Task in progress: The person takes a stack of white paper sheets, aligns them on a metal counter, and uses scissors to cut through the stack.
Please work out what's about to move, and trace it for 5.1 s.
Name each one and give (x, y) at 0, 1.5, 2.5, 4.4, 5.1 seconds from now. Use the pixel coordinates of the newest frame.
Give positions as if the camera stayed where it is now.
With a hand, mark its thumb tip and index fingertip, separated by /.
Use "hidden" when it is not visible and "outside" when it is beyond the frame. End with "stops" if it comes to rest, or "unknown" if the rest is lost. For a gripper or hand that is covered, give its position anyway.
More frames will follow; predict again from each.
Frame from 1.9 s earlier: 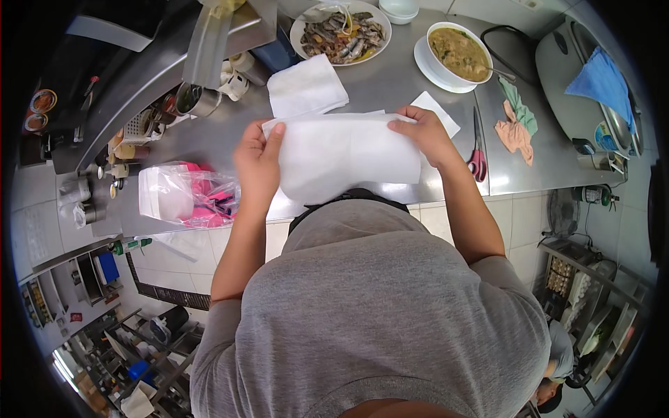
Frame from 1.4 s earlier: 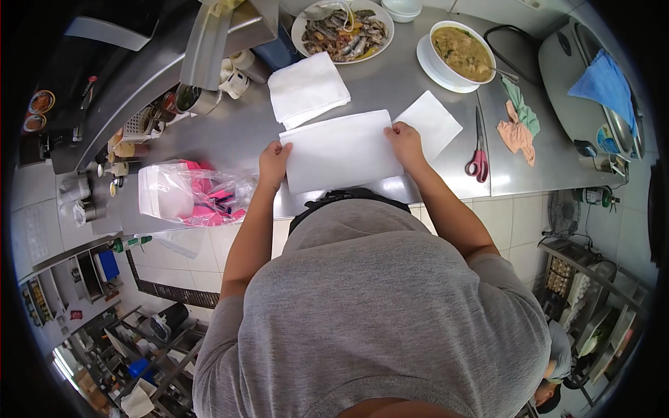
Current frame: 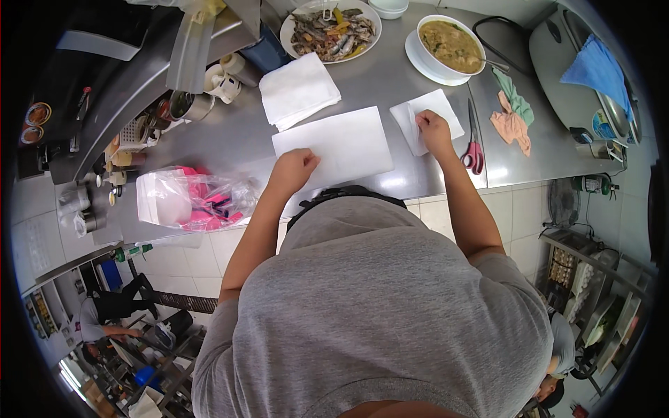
white paper napkin: (430, 122) (371, 138) (331, 149) hidden hidden
white paper napkin: (406, 125) (406, 125) (406, 125) (349, 138) (317, 163)
left hand: (317, 155)/(312, 154) (353, 134)/(339, 123) (282, 146)/(278, 146) (312, 154)/(310, 154) (288, 171)/(279, 152)
right hand: (418, 114)/(419, 116) (394, 110)/(392, 103) (377, 138)/(383, 141) (398, 104)/(378, 112) (327, 139)/(321, 128)

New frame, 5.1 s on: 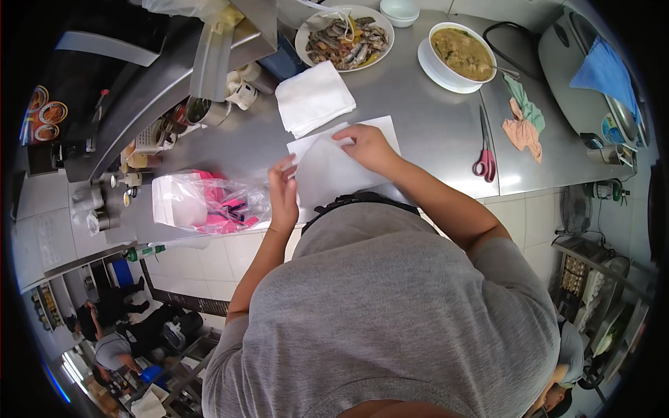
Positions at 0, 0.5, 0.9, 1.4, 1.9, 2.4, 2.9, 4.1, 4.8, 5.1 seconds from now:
clear and pink plastic napkin bag: (208, 203) (208, 203) (208, 203) (208, 203) (208, 203) (194, 208) (193, 201) (209, 198) stops
stack of unfolded white paper sheets: (346, 155) (346, 155) (346, 155) (346, 158) (317, 166) stops
stack of folded white napkins: hidden hidden hidden hidden hidden hidden hidden (459, 149) (382, 149) (378, 151)
white paper napkin: (332, 170) (347, 151) (346, 160) (347, 157) (343, 157) (343, 157) hidden hidden hidden hidden
left hand: (304, 177)/(295, 159) (299, 148)/(301, 144) (299, 153)/(298, 157) (301, 151)/(291, 146) (328, 175)/(312, 149) (213, 202)/(200, 191) (172, 194)/(165, 185) (346, 129)/(387, 132) (304, 169)/(303, 144) (300, 172)/(299, 150)
right hand: (342, 147)/(337, 135) (387, 123)/(384, 104) (388, 136)/(393, 118) (389, 132)/(398, 112) (360, 160)/(360, 128) (233, 199)/(224, 193) (197, 195)/(187, 193) (470, 129)/(442, 99) (388, 138)/(389, 130) (385, 141)/(387, 132)

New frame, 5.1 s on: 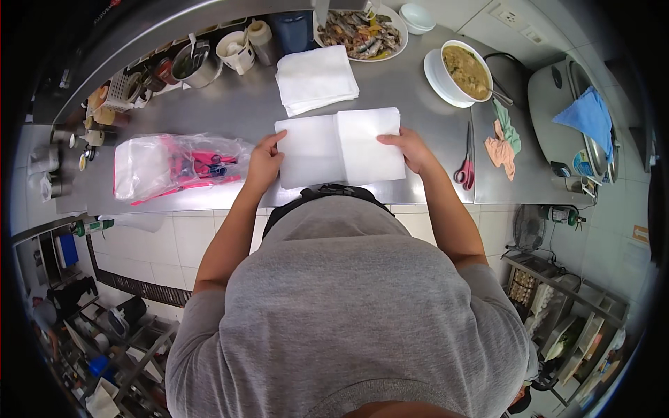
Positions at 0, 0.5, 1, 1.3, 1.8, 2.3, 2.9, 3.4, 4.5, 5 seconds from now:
stack of folded white napkins: (371, 144) (368, 141) (376, 134) (431, 136) (446, 138) stops
white paper napkin: hidden hidden hidden hidden (359, 121) (349, 135) (348, 152) (340, 152) (318, 149) (322, 146)
left hand: (282, 153)/(286, 129) (288, 153)/(285, 126) (289, 151)/(286, 125) (288, 150)/(285, 124) (291, 145)/(281, 117) (328, 133)/(331, 134) (355, 153)/(344, 117) (286, 127)/(282, 131) (267, 131)/(263, 138) (284, 134)/(273, 120)
right hand: (379, 136)/(378, 128) (380, 129)/(385, 124) (352, 149)/(358, 114) (405, 138)/(421, 111) (364, 140)/(367, 128) (372, 153)/(383, 133) (361, 147)/(358, 138) (378, 135)/(376, 130) (365, 123)/(372, 126) (365, 121)/(374, 120)

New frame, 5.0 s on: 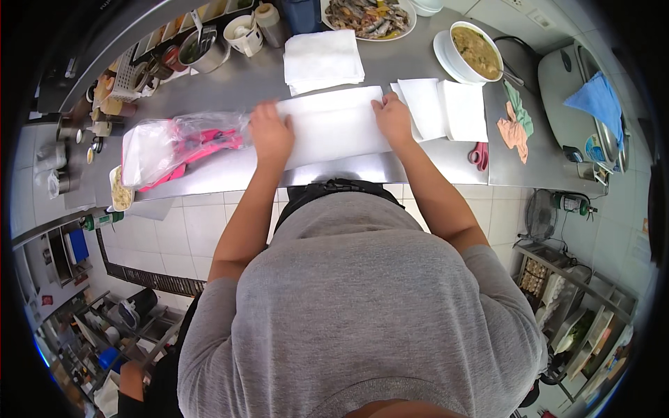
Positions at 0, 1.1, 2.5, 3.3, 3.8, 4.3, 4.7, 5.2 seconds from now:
white paper napkin: (423, 107) (362, 112) (366, 95) (354, 105) (347, 119) (347, 122) (328, 132) (328, 126)
left hand: (293, 115)/(281, 101) (360, 109)/(359, 77) (341, 125)/(357, 102) (336, 124)/(362, 114) (334, 108)/(345, 107) (319, 110)/(323, 110) (272, 111)/(269, 114) (271, 109)/(267, 112)
right hand: (375, 101)/(384, 100) (392, 117)/(385, 111) (364, 115)/(365, 113) (354, 127)/(357, 118) (355, 130)/(358, 124) (367, 119)/(369, 114) (378, 102)/(384, 95) (373, 92)/(381, 91)

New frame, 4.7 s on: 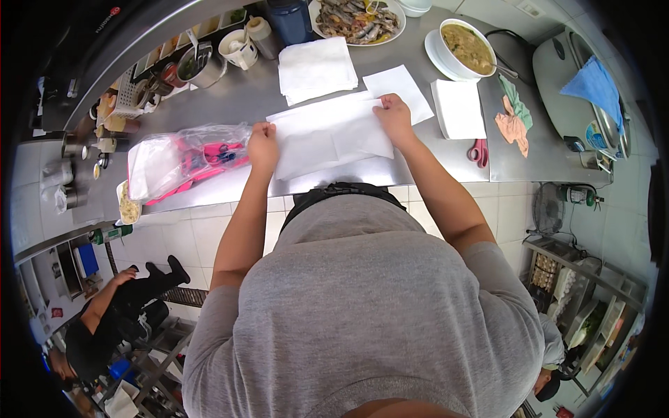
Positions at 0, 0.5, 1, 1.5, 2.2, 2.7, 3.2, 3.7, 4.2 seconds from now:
white paper napkin: (401, 92) (401, 92) (388, 82) (369, 71) (318, 159) (356, 215) (360, 162) (415, 146) (414, 165)
left hand: (272, 122)/(269, 124) (271, 120)/(267, 123) (272, 121)/(266, 123) (370, 137)/(362, 108) (322, 110)/(316, 117) (348, 131)/(344, 117) (347, 158)/(351, 141) (360, 155)/(362, 123) (355, 144)/(359, 124)
right hand: (375, 106)/(380, 100) (369, 98)/(377, 96) (388, 105)/(396, 104) (377, 94)/(373, 101) (334, 173)/(334, 150) (368, 120)/(367, 119) (392, 142)/(393, 146) (364, 128)/(363, 137) (365, 122)/(357, 131)

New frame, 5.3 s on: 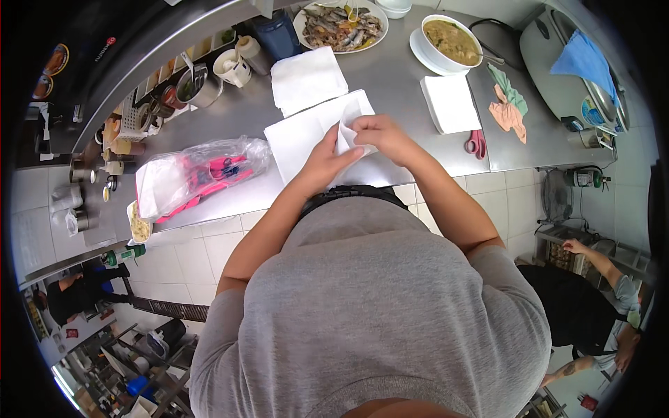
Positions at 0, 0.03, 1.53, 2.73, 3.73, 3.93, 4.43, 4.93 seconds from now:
pink-handled scissors: (476, 141) (476, 141) (476, 141) (487, 159) (397, 161) (394, 154) (392, 151) (384, 154)
stack of unfolded white paper sheets: (311, 134) (311, 134) (320, 136) (346, 144) (321, 109) (318, 108) (316, 100) (311, 101)
white paper napkin: (351, 131) (349, 135) (324, 139) hidden hidden hidden hidden hidden
left hand: (347, 139)/(340, 114) (345, 138)/(341, 119) (282, 143)/(270, 142) (324, 140)/(323, 115) (307, 91)/(334, 55) (304, 94)/(334, 57) (300, 90)/(329, 53) (297, 98)/(327, 58)
right hand: (365, 131)/(361, 132) (364, 130)/(361, 131) (358, 111)/(366, 96) (483, 167)/(492, 163) (428, 224)/(389, 172) (430, 216)/(389, 173) (431, 211)/(393, 175) (403, 213)/(387, 174)

